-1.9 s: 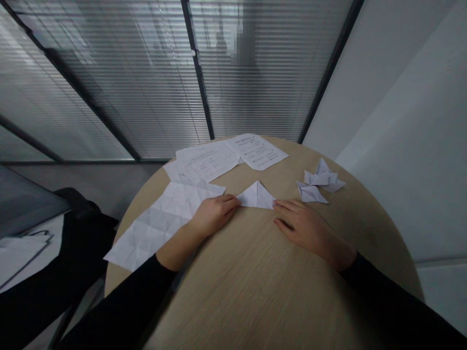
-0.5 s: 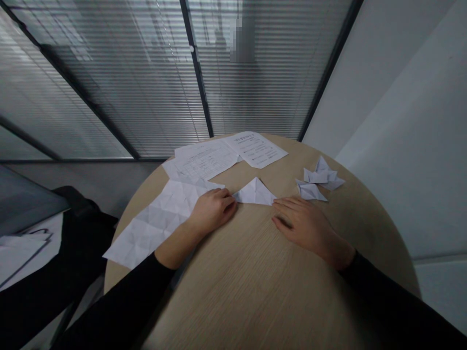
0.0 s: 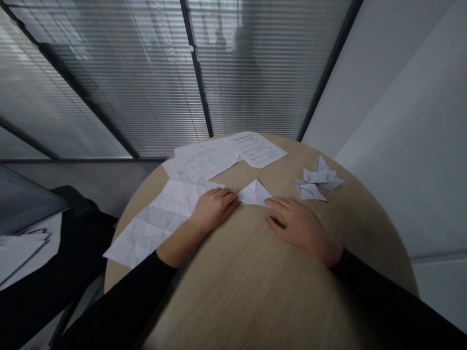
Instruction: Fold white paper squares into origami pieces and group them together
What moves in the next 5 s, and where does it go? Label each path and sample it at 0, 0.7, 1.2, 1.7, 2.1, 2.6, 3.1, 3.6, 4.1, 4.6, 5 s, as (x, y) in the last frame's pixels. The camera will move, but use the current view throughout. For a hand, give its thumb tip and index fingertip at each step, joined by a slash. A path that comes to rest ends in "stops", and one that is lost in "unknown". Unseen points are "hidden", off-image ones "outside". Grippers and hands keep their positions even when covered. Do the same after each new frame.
white folded origami paper: (255, 194) (253, 200) (249, 202) (253, 210) (257, 207) (258, 209) (255, 212) (260, 211) (257, 210) (257, 210) (259, 217)
left hand: (237, 202)/(236, 200) (239, 201)/(243, 197) (249, 208)/(238, 214) (246, 209)/(242, 213) (241, 207)/(235, 210) (238, 209)/(242, 207) (247, 213)/(246, 212) (248, 223)/(255, 220) (251, 225)/(252, 217) (249, 218)/(250, 217) (245, 210)/(245, 208)
right hand: (269, 217)/(262, 203) (263, 204)/(259, 205) (264, 201)/(258, 199) (261, 204)/(263, 209) (271, 204)/(268, 199) (277, 213)/(260, 202) (261, 223)/(251, 200) (274, 217)/(266, 200) (268, 226)/(254, 214) (266, 216)/(257, 216) (269, 209)/(262, 197)

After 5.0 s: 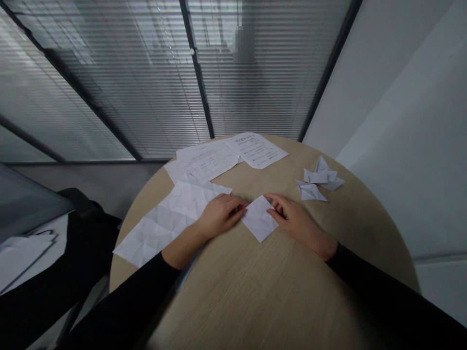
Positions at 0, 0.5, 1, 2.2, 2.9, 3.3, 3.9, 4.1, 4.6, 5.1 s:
white folded origami paper: (260, 218) (256, 219) (260, 216) (263, 215) (261, 217) (261, 215) (260, 226) (261, 226) (257, 227) (262, 224)
left hand: (246, 211)/(246, 209) (246, 212)/(249, 212) (245, 212)/(248, 213) (247, 215)/(250, 200) (246, 219)/(248, 221) (249, 218)/(251, 204) (243, 222)/(249, 223) (246, 224)/(248, 224) (250, 222)/(247, 224) (250, 221)/(249, 221)
right hand: (270, 209)/(262, 197) (260, 227)/(248, 207) (269, 217)/(263, 198) (270, 211)/(269, 197) (268, 221)/(266, 218) (268, 216)/(264, 200) (273, 220)/(262, 223) (274, 225)/(260, 225) (265, 268)/(254, 229) (271, 260)/(255, 232)

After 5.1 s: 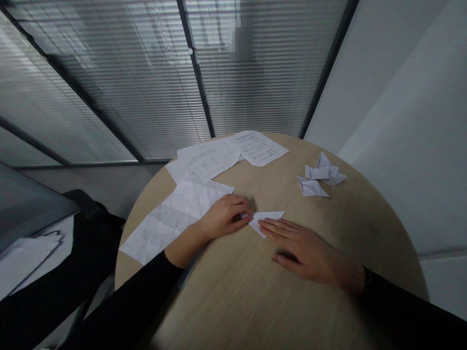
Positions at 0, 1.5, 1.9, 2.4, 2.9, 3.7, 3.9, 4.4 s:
white folded origami paper: (264, 221) (265, 206) (262, 207) (267, 206) (263, 209) (259, 203) (258, 201) (257, 207)
left hand: (252, 218)/(251, 218) (248, 209)/(249, 209) (249, 210)/(250, 209) (252, 213)/(253, 204) (254, 216)/(253, 216) (253, 213)/(254, 211) (253, 216)/(253, 216) (251, 209)/(246, 209)
right hand: (274, 256)/(257, 229) (271, 212)/(263, 208) (274, 209)/(267, 208) (274, 208)/(273, 206) (268, 212)/(267, 210) (260, 213)/(262, 208) (256, 215)/(261, 207) (262, 210)/(265, 216)

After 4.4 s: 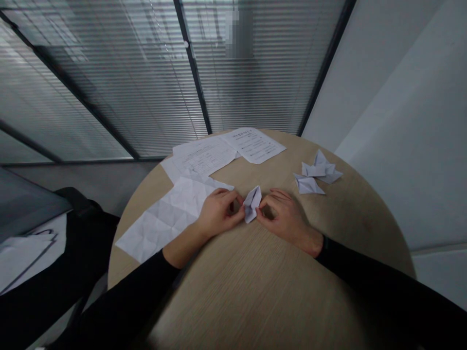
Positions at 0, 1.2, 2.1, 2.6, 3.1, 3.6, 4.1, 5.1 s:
white folded origami paper: (252, 204) (252, 209) (254, 210) (254, 215) (259, 217) stops
left hand: (246, 207)/(242, 207) (248, 206)/(239, 210) (242, 212)/(251, 207) (249, 222)/(255, 217) (251, 226)/(254, 222) (250, 216)/(247, 219) (249, 212)/(248, 214) (247, 217)/(252, 217)
right hand: (258, 208)/(261, 214) (258, 206)/(261, 210) (267, 210)/(257, 208) (272, 226)/(253, 219) (270, 225)/(259, 222) (271, 216)/(268, 220) (273, 214)/(262, 216) (274, 224)/(254, 220)

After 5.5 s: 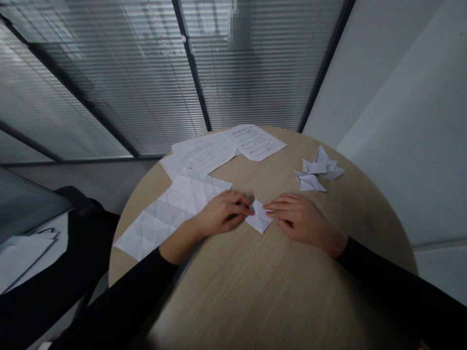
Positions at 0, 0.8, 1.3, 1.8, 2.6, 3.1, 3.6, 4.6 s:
white folded origami paper: (259, 217) (260, 217) (259, 217) (258, 217) (259, 217) (260, 217) (261, 207) (260, 220)
left hand: (247, 215)/(254, 217) (250, 217)/(249, 218) (251, 215)/(249, 214) (250, 215)/(251, 206) (251, 216)/(252, 204) (252, 216)/(253, 201) (248, 212)/(252, 208) (252, 218)/(257, 208)
right hand: (277, 216)/(263, 219) (270, 217)/(258, 203) (267, 215)/(269, 216) (269, 217)/(268, 221) (269, 216)/(264, 215) (269, 216)/(261, 196) (274, 210)/(269, 212) (268, 217)/(258, 203)

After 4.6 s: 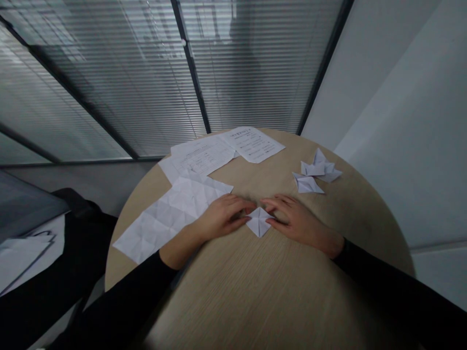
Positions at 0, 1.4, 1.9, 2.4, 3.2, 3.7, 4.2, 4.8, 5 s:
white folded origami paper: (259, 222) (258, 225) (259, 216) (255, 209) (248, 197) stops
left hand: (251, 220)/(256, 210) (257, 230)/(251, 222) (252, 218)/(249, 215) (247, 208)/(248, 207) (243, 200)/(240, 203) (247, 206)/(243, 208) stops
right hand: (267, 219)/(257, 205) (264, 228)/(260, 219) (266, 215)/(262, 215) (261, 209)/(260, 210) (252, 203)/(247, 203) (250, 209)/(245, 202) (251, 208)/(245, 202) stops

